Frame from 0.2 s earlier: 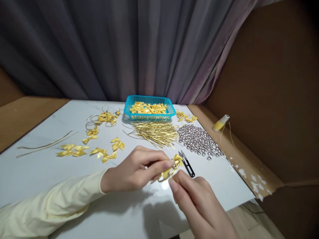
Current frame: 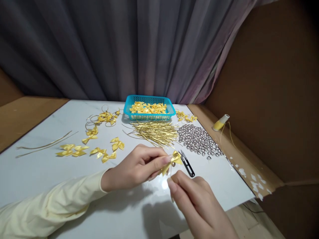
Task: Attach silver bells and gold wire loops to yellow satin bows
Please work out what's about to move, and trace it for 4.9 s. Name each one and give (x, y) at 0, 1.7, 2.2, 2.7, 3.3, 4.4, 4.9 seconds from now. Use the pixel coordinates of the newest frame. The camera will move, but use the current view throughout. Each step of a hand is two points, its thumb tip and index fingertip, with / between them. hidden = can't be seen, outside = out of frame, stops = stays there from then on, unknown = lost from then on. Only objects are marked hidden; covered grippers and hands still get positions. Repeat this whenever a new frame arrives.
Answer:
yellow satin bow with silver bell and gold loop: (172, 162) (165, 154) (163, 151) (166, 155) (171, 163) (172, 166) (172, 161)
sewing needle with yellow thread: hidden hidden hidden (198, 197) (177, 173) stops
left hand: (170, 157)/(163, 175) (167, 152)/(159, 163) (164, 147)/(157, 159) (167, 151)/(159, 163) (170, 158)/(163, 174) (175, 161)/(162, 176) (173, 156)/(161, 171)

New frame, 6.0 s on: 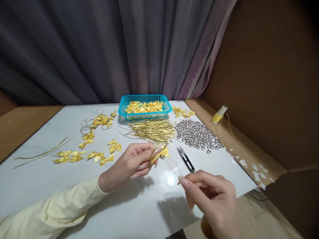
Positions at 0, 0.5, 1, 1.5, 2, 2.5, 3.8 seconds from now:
yellow satin bow with silver bell and gold loop: (161, 153) (165, 161) (165, 163) (165, 165) (166, 168) (164, 167) (163, 168)
sewing needle with yellow thread: (179, 171) (170, 169) (170, 171) (169, 172) (170, 174) (169, 173) (167, 173)
left hand: (159, 149)/(154, 166) (164, 156)/(155, 174) (162, 157)/(153, 174) (164, 161)/(153, 175) (166, 165)/(155, 180) (165, 162)/(151, 177) (164, 161)/(156, 178)
right hand: (183, 179)/(182, 195) (174, 176)/(175, 191) (175, 178)/(178, 193) (174, 177)/(179, 192) (176, 178)/(179, 196) (172, 177)/(175, 190) (169, 175)/(171, 183)

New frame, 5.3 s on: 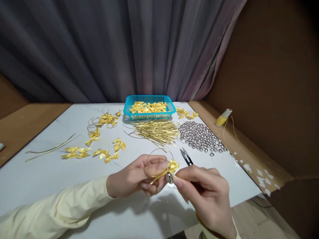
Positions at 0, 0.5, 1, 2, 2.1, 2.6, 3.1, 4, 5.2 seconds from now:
yellow satin bow with silver bell and gold loop: (168, 170) (169, 175) (171, 179) (169, 169) (169, 170) (169, 171) (169, 172) (167, 173) (165, 174)
left hand: (168, 163)/(161, 182) (167, 167)/(156, 186) (167, 174)/(162, 193) (168, 166)/(157, 181) (169, 166)/(157, 180) (169, 168)/(159, 183) (169, 169)/(163, 183) (167, 173)/(155, 187) (167, 174)/(157, 187)
right hand: (175, 181)/(176, 190) (173, 184)/(173, 195) (175, 184)/(170, 185) (185, 177)/(182, 166) (183, 175)/(179, 166) (183, 173)/(174, 171) (179, 175)/(175, 173) (174, 179)/(175, 175) (170, 174)/(171, 179)

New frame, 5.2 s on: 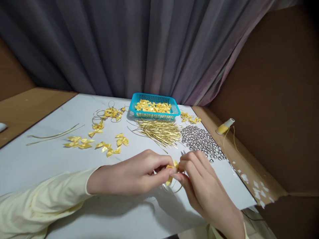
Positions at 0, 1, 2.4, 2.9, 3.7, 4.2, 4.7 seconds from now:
yellow satin bow with silver bell and gold loop: (172, 172) (173, 173) (175, 179) (175, 182) (172, 184) (173, 181) (173, 180)
left hand: (175, 172)/(164, 183) (177, 175)/(160, 183) (179, 178)/(170, 194) (178, 178)/(164, 192) (177, 179)/(163, 192) (179, 192)/(166, 191) (172, 169)/(163, 186)

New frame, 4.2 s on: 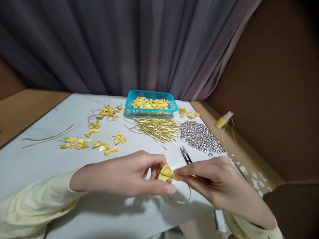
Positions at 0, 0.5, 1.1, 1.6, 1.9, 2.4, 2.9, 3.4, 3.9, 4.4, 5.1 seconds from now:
yellow satin bow with silver bell and gold loop: (170, 177) (169, 176) (165, 176) (165, 177) (164, 176) (156, 153) (157, 158) (157, 158) (157, 157) stops
left hand: (175, 188)/(163, 187) (168, 165)/(159, 183) (158, 183)/(150, 202) (158, 177)/(158, 188) (160, 173)/(161, 182) (156, 149)/(154, 156) (157, 153)/(156, 160) (158, 157)/(157, 161) (158, 157)/(157, 161) (158, 154)/(158, 162) (158, 154)/(156, 162)
right hand: (184, 179)/(172, 180) (182, 176)/(174, 179) (177, 176)/(167, 178) (177, 177)/(168, 180) (171, 179)/(167, 177) (160, 153)/(160, 155) (159, 155)/(160, 157) (160, 158)/(160, 158) (161, 157)/(159, 157) (161, 156)/(160, 158) (162, 155)/(163, 151)

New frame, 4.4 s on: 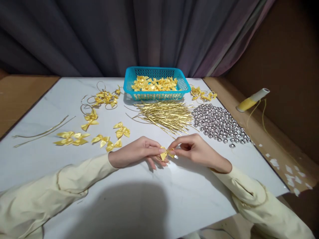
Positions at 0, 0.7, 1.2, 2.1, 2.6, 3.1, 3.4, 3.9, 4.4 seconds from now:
yellow satin bow with silver bell and gold loop: (166, 153) (165, 152) (164, 155) (165, 154) (164, 154) (164, 156) (164, 158) (165, 158) (167, 160)
left hand: (168, 151)/(168, 160) (168, 151)/(166, 160) (169, 157)/(163, 163) (168, 151)/(165, 162) (169, 156)/(166, 162) (167, 154)/(166, 163) (169, 155)/(165, 163) (169, 158)/(165, 165) (169, 157)/(165, 167)
right hand: (171, 152)/(170, 154) (173, 151)/(173, 145) (188, 148)/(182, 155) (171, 158)/(171, 154) (172, 155)/(172, 159) (171, 154)/(171, 160) (171, 155)/(170, 161) (171, 159)/(166, 155) (171, 160)/(170, 160)

